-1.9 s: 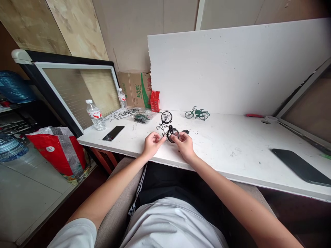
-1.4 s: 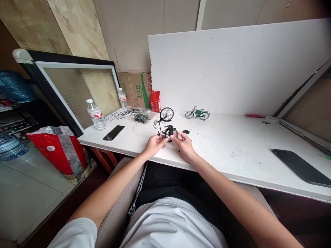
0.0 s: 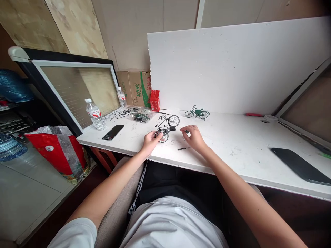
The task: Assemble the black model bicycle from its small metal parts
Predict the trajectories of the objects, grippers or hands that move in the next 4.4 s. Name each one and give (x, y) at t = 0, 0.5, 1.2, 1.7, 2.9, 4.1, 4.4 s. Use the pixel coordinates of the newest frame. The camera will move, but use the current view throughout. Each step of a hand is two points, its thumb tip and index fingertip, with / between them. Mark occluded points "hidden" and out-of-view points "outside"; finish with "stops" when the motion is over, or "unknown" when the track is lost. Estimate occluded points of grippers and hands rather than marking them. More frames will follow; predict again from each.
right hand: (182, 132)/(179, 132) (184, 137)/(181, 136) (181, 138)/(179, 137) (183, 138)/(181, 139) (183, 137)/(183, 139) (183, 132)/(182, 133) (183, 134)/(182, 134)

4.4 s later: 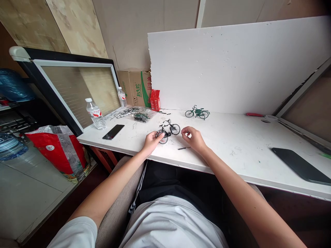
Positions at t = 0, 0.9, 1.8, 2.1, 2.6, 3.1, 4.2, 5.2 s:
left hand: (163, 134)/(163, 134) (164, 134)/(163, 134) (167, 136)/(163, 137) (167, 136)/(164, 138) (168, 137)/(164, 139) stops

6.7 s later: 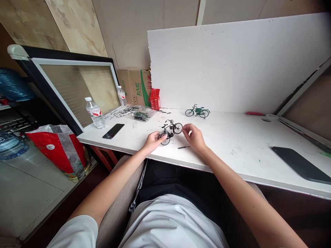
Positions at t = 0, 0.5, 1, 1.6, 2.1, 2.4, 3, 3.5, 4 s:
right hand: (183, 130)/(183, 130) (191, 129)/(185, 127) (183, 127)/(181, 126) (173, 134)/(173, 132) (170, 137)/(169, 136) (168, 138)/(168, 139) (170, 137)/(170, 138) (168, 139)/(168, 135) (167, 139)/(168, 139)

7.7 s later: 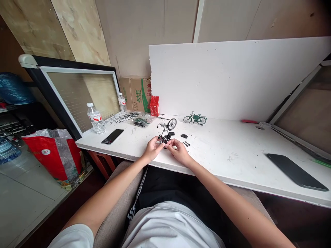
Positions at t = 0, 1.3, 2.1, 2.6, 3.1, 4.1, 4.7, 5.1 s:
black model bicycle: (167, 132) (168, 134) (167, 135) (162, 132) (151, 127) stops
left hand: (165, 143)/(164, 138) (165, 141)/(166, 141) (166, 142)/(165, 141) (161, 138)/(161, 138) (150, 132)/(150, 132) stops
right hand: (166, 145)/(167, 145) (166, 146)/(169, 144) (166, 145)/(168, 144) (174, 138)/(174, 139) (190, 136)/(186, 129) (188, 141)/(184, 141) (190, 144)/(185, 142) (189, 142)/(188, 146)

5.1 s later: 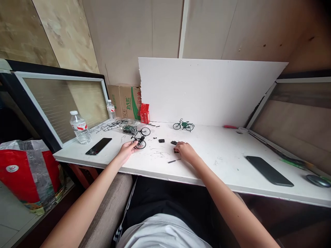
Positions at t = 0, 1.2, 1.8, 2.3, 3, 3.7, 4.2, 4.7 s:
black model bicycle: (141, 137) (145, 138) (159, 145) stops
left hand: (138, 142)/(139, 143) (145, 143)/(143, 144) (156, 150)/(157, 150) stops
right hand: (178, 149)/(177, 152) (172, 143)/(172, 146) (164, 150)/(164, 153) (161, 152)/(161, 153) (161, 152)/(160, 152) (160, 153)/(160, 156) stops

